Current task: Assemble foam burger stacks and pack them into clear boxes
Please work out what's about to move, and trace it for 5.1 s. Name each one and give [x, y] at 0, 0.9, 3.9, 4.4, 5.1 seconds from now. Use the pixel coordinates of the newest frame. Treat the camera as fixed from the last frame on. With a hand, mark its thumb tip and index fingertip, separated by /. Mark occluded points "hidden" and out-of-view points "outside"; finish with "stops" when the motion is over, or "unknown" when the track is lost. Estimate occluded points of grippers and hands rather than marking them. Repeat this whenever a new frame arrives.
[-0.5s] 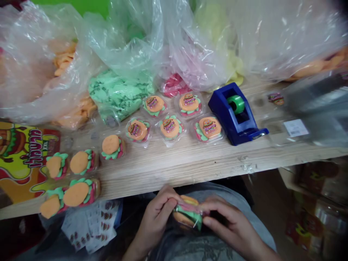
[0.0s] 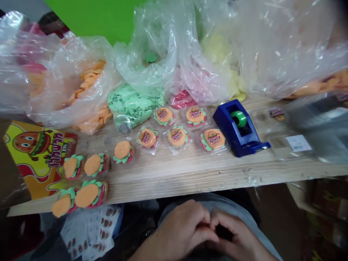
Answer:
foam burger in clear box: [199, 223] [210, 223] [177, 167] [198, 168] [199, 176]
left hand: [218, 241]/[210, 235] [194, 213]/[195, 211] [176, 171]/[163, 164] [188, 167]/[176, 154] [187, 167]/[189, 156]
right hand: [207, 242]/[211, 243] [223, 225]/[227, 229] [262, 153]/[254, 161] [241, 211]/[252, 233] [219, 192]/[211, 205]

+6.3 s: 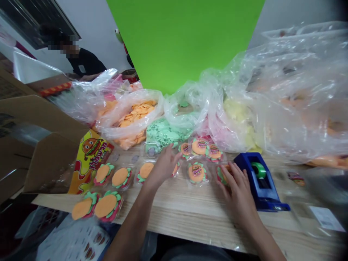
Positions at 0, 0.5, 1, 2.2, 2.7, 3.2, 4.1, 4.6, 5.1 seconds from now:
foam burger in clear box: [200, 146] [197, 146] [213, 147] [218, 146] stops
foam burger in clear box: [175, 168] [172, 164] [188, 142] stops
foam burger in clear box: [146, 172] [146, 172] [146, 172] [192, 212] [188, 208] [186, 209] [183, 217] [190, 242] [191, 250]
left hand: [182, 155]/[177, 145] [176, 172]/[170, 154] [178, 143]/[175, 130] [192, 227]/[194, 210] [191, 218]/[191, 209] [186, 219]/[192, 211] [171, 209]/[172, 199] [174, 220]/[175, 218] [177, 228]/[180, 220]
right hand: [221, 180]/[219, 167] [193, 156]/[191, 138] [217, 158]/[208, 137] [203, 228]/[199, 204] [201, 221]/[200, 213] [199, 214]/[201, 217] [204, 222]/[202, 214] [217, 240]/[212, 228] [221, 242]/[217, 240]

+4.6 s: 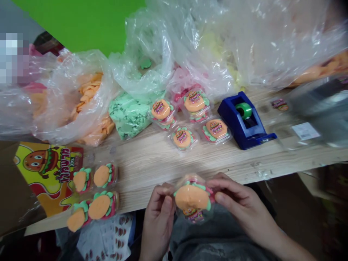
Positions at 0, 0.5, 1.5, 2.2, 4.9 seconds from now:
foam burger in clear box: [192, 199] [196, 204] [203, 219] [195, 221] [223, 198]
left hand: [167, 197]/[168, 193] [171, 203]/[174, 193] [186, 209]/[191, 208] [184, 208]/[187, 211] [198, 191]/[200, 183]
right hand: [213, 197]/[206, 188] [217, 197]/[212, 198] [213, 213]/[205, 202] [210, 224]/[204, 218] [246, 192]/[236, 184]

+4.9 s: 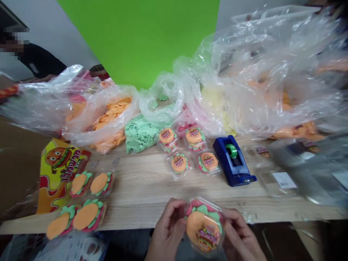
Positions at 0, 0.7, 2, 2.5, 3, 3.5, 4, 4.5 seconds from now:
foam burger in clear box: [204, 226] [197, 250] [211, 252] [182, 202] [182, 202] [183, 201] [187, 189] [188, 192]
left hand: [183, 213]/[187, 208] [186, 236]/[184, 236] [206, 236]/[202, 242] [174, 173]/[183, 170] [164, 192]/[166, 183] [181, 199]/[171, 190] [181, 184]/[172, 174] [180, 187]/[174, 175]
right hand: [226, 226]/[219, 217] [206, 241]/[202, 241] unknown

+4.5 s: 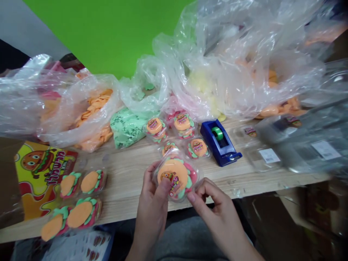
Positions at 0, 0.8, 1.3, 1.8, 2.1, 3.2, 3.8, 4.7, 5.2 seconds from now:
foam burger in clear box: [175, 178] [178, 181] [165, 145] stops
foam burger in clear box: [83, 213] [83, 213] [83, 213] [74, 219] [69, 223] [140, 210] [164, 217] [178, 217] [182, 243]
foam burger in clear box: [92, 181] [92, 181] [92, 181] [92, 181] [92, 181] [140, 173] [102, 177] stops
left hand: [166, 175]/[162, 164] [168, 170]/[177, 171] [149, 146]/[141, 142] [104, 182]/[80, 181] [111, 182]/[81, 181] [148, 174]/[128, 166] [120, 175]/[102, 173] [160, 212]/[165, 197] [162, 242]/[167, 211]
right hand: [190, 194]/[201, 208] [187, 191]/[188, 204] [183, 182]/[184, 187] [146, 212]/[148, 221] [145, 210]/[145, 214] [145, 194]/[139, 197] [170, 191]/[166, 197] [182, 214]/[184, 200] [192, 217]/[186, 216]

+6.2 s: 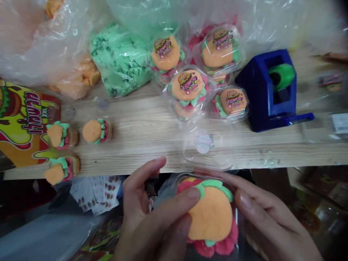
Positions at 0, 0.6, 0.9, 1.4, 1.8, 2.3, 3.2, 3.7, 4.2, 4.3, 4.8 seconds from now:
foam burger in clear box: [209, 215] [212, 202] [206, 194] [204, 203] [205, 204] [206, 201] [192, 201] [193, 201] [198, 218] [199, 219] [197, 195]
left hand: [175, 209]/[197, 196] [198, 209]/[206, 199] [195, 197]/[202, 185] [187, 199]/[189, 185] [187, 211]/[202, 201] [177, 202]/[172, 180] [173, 190]/[173, 178] [177, 191]/[179, 178] [178, 207]/[187, 202] [179, 211]/[189, 208] [175, 180]/[179, 178]
right hand: [232, 191]/[207, 176] [241, 164]/[212, 169] [223, 169]/[217, 147] [236, 212]/[215, 183] [221, 223]/[213, 193] [216, 217]/[210, 202] [205, 223]/[189, 181] [210, 217]/[189, 184] [217, 218]/[200, 203] [217, 220]/[201, 206] [212, 193]/[210, 177]

